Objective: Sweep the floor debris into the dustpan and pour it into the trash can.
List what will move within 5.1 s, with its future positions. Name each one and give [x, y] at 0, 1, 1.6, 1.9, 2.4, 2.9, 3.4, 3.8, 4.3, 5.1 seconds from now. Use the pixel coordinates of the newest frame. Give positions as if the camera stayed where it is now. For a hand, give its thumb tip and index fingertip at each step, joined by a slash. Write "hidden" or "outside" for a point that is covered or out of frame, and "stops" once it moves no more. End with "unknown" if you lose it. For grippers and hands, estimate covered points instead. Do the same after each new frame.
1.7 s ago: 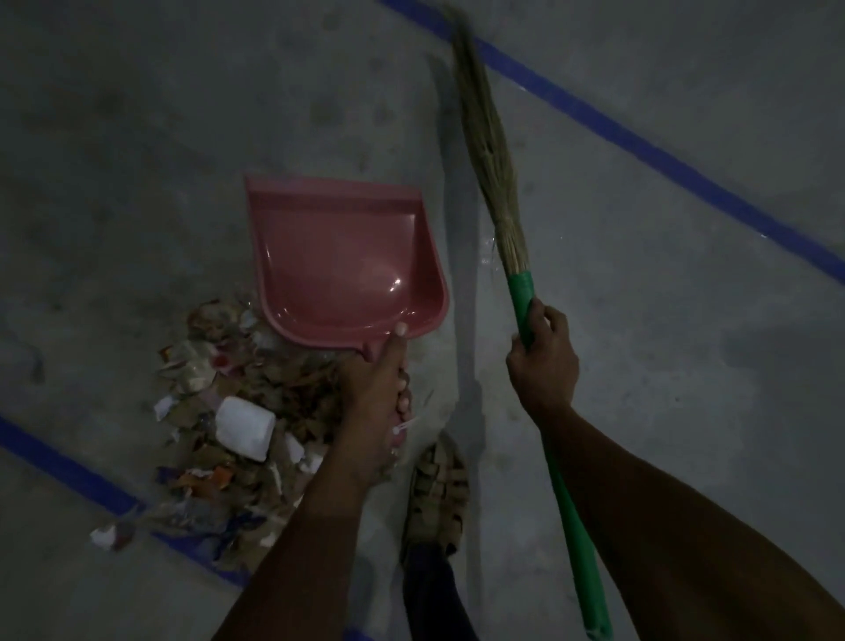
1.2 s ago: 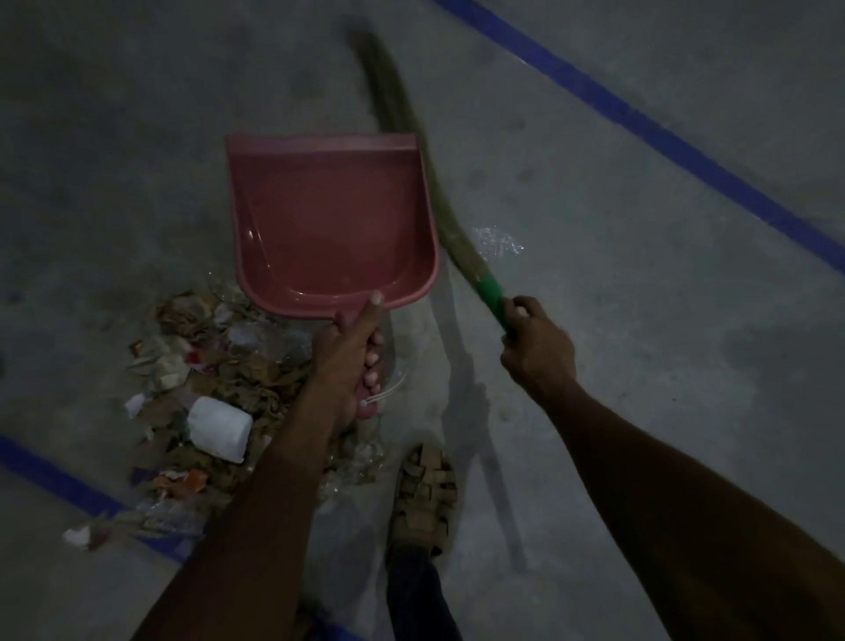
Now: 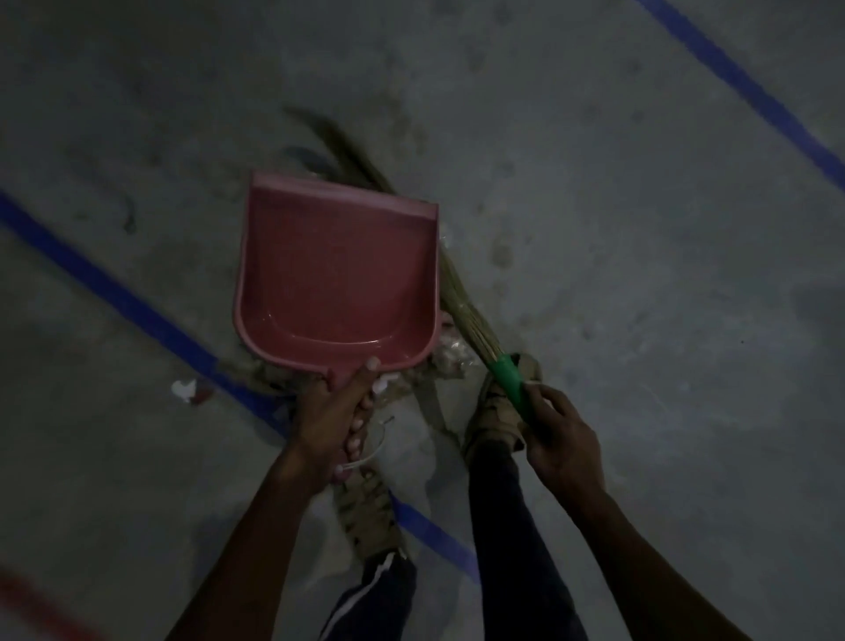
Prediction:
pink plastic dustpan: [339, 278] [316, 513] [265, 543] [275, 509] [275, 502] [297, 482] [302, 486] [310, 486] [310, 490] outside
grass broom with green handle: [503, 367] [416, 436] [409, 437] [411, 428] [412, 456] [410, 454] [437, 431] [422, 452] [409, 497] outside
pile of cardboard and wrapper scraps: [416, 367] [416, 367] [416, 367] [416, 367] [305, 414] [326, 390] [337, 378] [345, 367] [359, 342] [333, 253]
left hand: [377, 356]/[365, 400] [331, 584]/[319, 622] [272, 589]/[263, 626] [278, 556]/[263, 586] [270, 541]/[256, 564] [295, 518]/[278, 540] [300, 521]/[284, 545] [310, 516]/[290, 539] [315, 535]/[303, 546] outside
right hand: [525, 434]/[521, 388] [419, 468]/[442, 436] [414, 474]/[419, 433] [421, 470]/[422, 425] [430, 498]/[421, 453] [420, 491]/[418, 447] [449, 471]/[447, 426] [442, 481]/[430, 445] [423, 523]/[417, 488] outside

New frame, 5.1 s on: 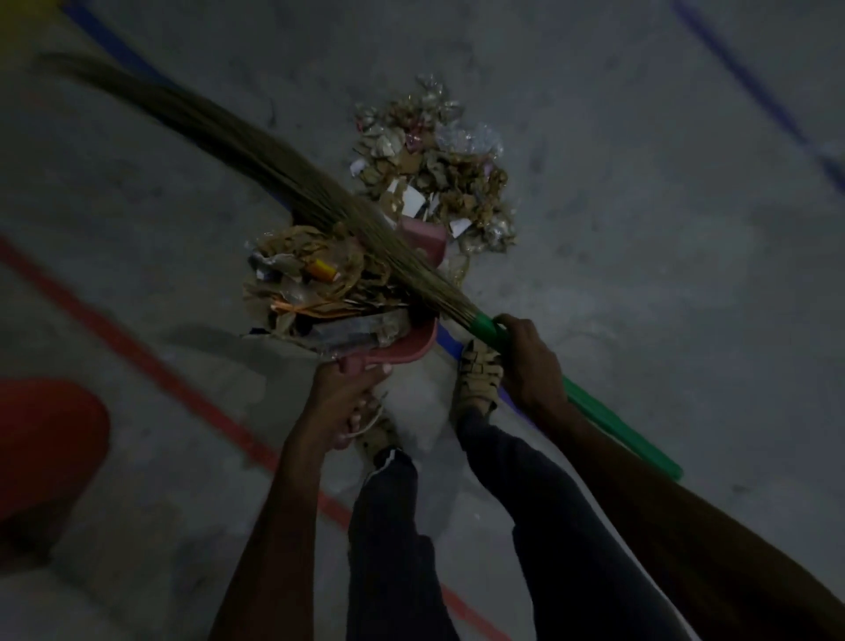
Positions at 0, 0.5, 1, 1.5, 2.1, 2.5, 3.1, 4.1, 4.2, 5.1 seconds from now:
pink plastic dustpan: [370, 297] [127, 458] outside outside hidden hidden outside outside outside outside
grass broom with green handle: [483, 328] [398, 413] [205, 621] outside outside outside outside outside outside outside
left hand: [388, 366]/[375, 385] [223, 567]/outside outside outside outside outside outside outside outside outside
right hand: [502, 362]/[494, 323] [454, 475]/[433, 410] [377, 634]/[236, 630] outside outside outside outside outside outside outside

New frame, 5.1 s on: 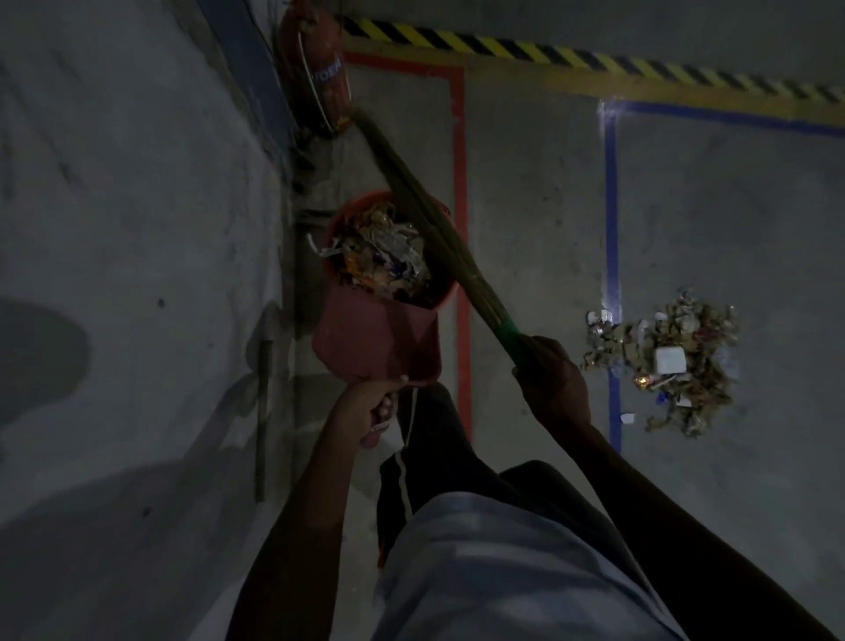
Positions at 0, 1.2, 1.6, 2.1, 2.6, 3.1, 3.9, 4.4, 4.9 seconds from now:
pink plastic dustpan: [378, 336] [311, 514] [322, 520] [334, 522] [358, 512] [402, 459] [426, 446] [501, 417] [530, 396]
grass broom with green handle: [510, 337] [405, 497] [418, 480] [412, 505] [499, 475] [498, 450] [525, 450] [569, 467] [613, 473]
pile of cardboard and wrapper scraps: [673, 359] [673, 359] [673, 359] [673, 359] [673, 359] [673, 359] [673, 359] [673, 359] [678, 382]
left hand: [406, 381]/[390, 391] [344, 542]/[336, 562] [349, 553]/[345, 559] [362, 551]/[359, 563] [383, 542]/[381, 551] [423, 489]/[419, 502] [444, 475]/[441, 487] [508, 452]/[504, 459] [528, 432]/[526, 436]
right hand: [516, 374]/[520, 338] [411, 515]/[413, 491] [423, 499]/[421, 478] [426, 521]/[416, 503] [496, 491]/[506, 485] [500, 467]/[507, 453] [526, 465]/[532, 451] [566, 487]/[572, 470] [598, 488]/[614, 479]

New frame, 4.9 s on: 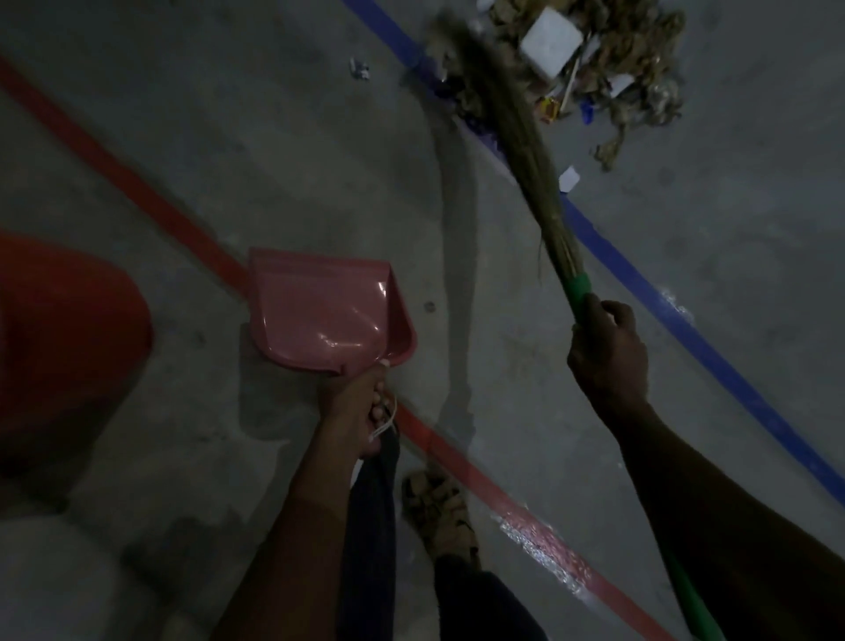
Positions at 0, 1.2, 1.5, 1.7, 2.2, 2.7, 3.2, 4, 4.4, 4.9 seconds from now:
pink plastic dustpan: [327, 312] [283, 171] [332, 81] [363, 50] outside [439, 89] [458, 85] [466, 87] [467, 86] [466, 79]
grass broom with green handle: [578, 289] [506, 95] [513, 167] [554, 157] [608, 79] [613, 114] [564, 160] [563, 167] [586, 160] [574, 174]
pile of cardboard and wrapper scraps: [581, 59] [580, 13] [584, 11] [584, 11] [584, 11] [584, 11] [572, 29] [575, 36] [560, 44] [573, 38]
left hand: [389, 364]/[378, 380] [337, 240]/[322, 249] [375, 162]/[360, 180] [403, 132]/[392, 144] [499, 72]/[493, 74] [446, 148]/[433, 144] [441, 131]/[423, 126] [442, 123]/[426, 127] [442, 124]/[424, 124] [437, 118]/[419, 107]
right hand: [577, 334]/[589, 297] [497, 134]/[508, 114] [518, 204]/[522, 175] [557, 203]/[560, 170] [595, 125]/[619, 87] [595, 155]/[626, 117] [549, 191]/[574, 161] [553, 200]/[573, 167] [571, 198]/[592, 167] [565, 208]/[582, 173]

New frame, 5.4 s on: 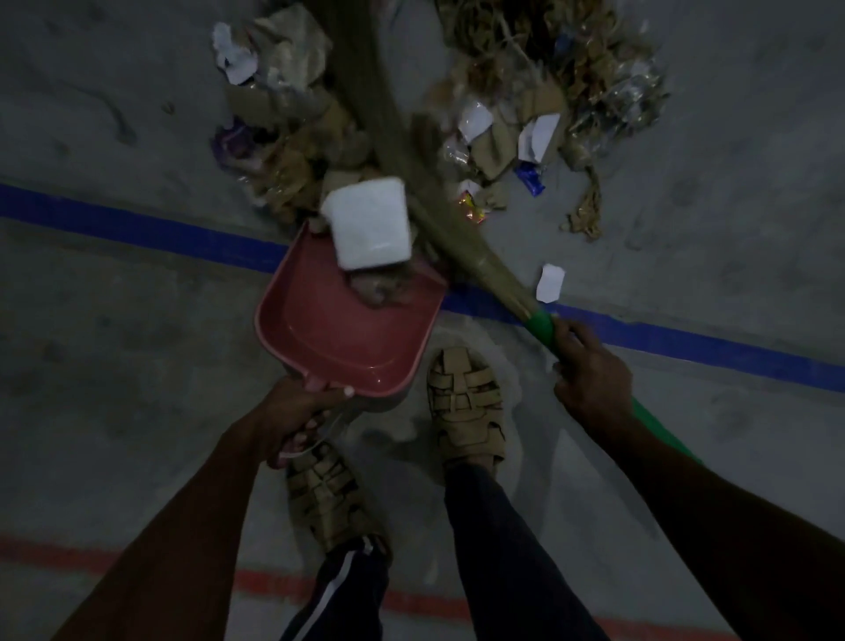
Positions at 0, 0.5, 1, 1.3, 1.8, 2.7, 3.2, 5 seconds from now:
pink plastic dustpan: [351, 312] [355, 317] [348, 319] [313, 304] hidden hidden hidden hidden
grass broom with green handle: [541, 324] [535, 308] [500, 378] [501, 379] outside hidden hidden hidden
pile of cardboard and wrapper scraps: [442, 112] [435, 147] [444, 142] [388, 47] stops
left hand: [352, 390]/[329, 410] [352, 385]/[322, 408] [354, 385]/[323, 411] [336, 391]/[304, 427] unknown
right hand: [561, 379]/[551, 324] [546, 361]/[546, 308] [525, 435]/[508, 379] [529, 445]/[510, 383] outside unknown

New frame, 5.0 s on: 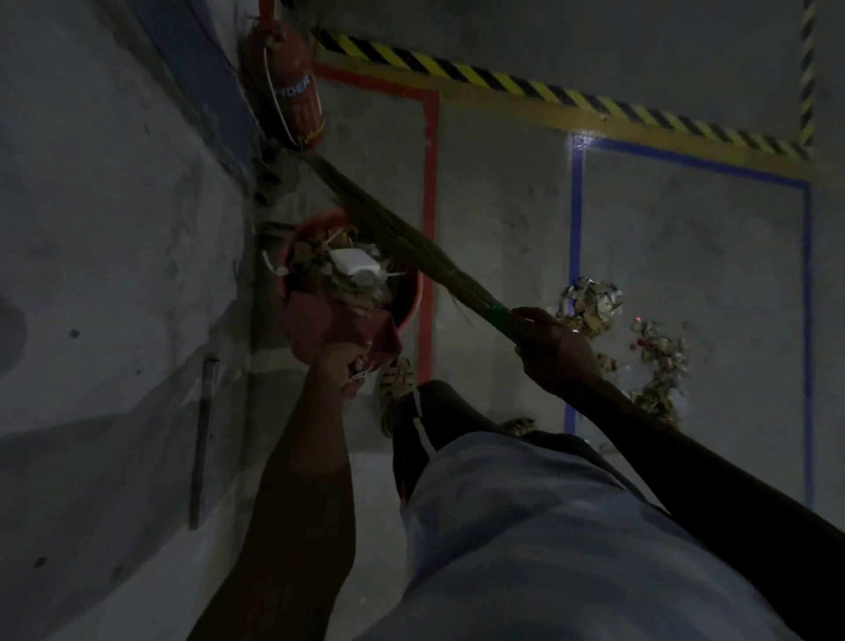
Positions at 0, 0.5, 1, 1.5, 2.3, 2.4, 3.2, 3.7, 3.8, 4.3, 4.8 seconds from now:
pink plastic dustpan: hidden [389, 337] [474, 345] [526, 354] [561, 328] [564, 329] [543, 352] [564, 364] [570, 370] [575, 391] [584, 408]
grass broom with green handle: hidden [565, 349] [633, 395] [596, 394] [593, 375] [596, 386] [576, 396] [614, 446] [621, 454] [590, 498] [603, 512]
pile of cardboard and wrapper scraps: [634, 350] [634, 350] [634, 350] [634, 350] [642, 373] [644, 376] [667, 395] [677, 407] [680, 411] [693, 430] [691, 440]

